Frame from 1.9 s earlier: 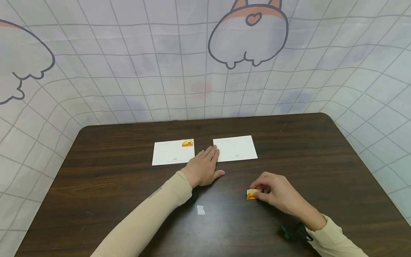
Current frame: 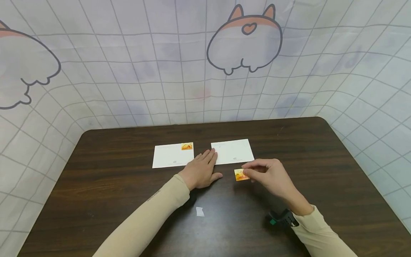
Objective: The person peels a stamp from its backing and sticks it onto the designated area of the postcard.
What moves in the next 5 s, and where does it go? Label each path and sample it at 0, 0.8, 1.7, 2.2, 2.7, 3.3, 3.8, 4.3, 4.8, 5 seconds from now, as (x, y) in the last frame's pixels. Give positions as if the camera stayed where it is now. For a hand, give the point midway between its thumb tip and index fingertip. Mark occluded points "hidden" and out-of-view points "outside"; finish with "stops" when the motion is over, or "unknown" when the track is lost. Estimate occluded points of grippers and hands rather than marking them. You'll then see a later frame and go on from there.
orange and yellow postage stamp: (241, 174) (240, 167) (238, 170) (237, 170) (239, 171) (237, 169) (237, 168) stops
left hand: (219, 162) (223, 158) (227, 164) (230, 169) (231, 172) (230, 167) (230, 165) (230, 166) (231, 171) (230, 170)
right hand: (240, 169) (240, 161) (237, 164) (236, 165) (237, 164) (240, 161) (240, 164) (239, 163) (239, 163) (240, 160)

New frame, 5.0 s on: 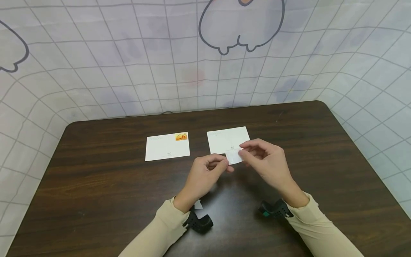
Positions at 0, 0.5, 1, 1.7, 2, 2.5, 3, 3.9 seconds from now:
right hand: (239, 150) (234, 160) (232, 161) (237, 161) (238, 162) (237, 163) stops

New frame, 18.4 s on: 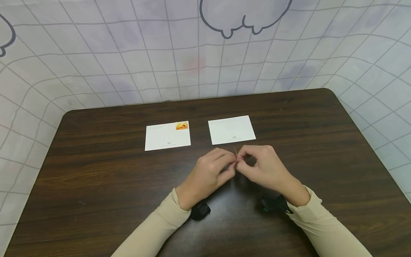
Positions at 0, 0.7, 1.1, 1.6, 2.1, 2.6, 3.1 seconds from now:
orange and yellow postage stamp: (236, 156) (237, 157) (236, 154) (237, 158) (233, 153) (229, 152) (226, 147)
white stamp backing paper: hidden hidden hidden hidden (240, 156) (241, 156) (235, 176)
left hand: (234, 162) (231, 161) (231, 160) (233, 162) (225, 156) (220, 153) (220, 150)
right hand: (238, 162) (239, 162) (236, 159) (240, 160) (244, 156) (246, 157) (241, 175)

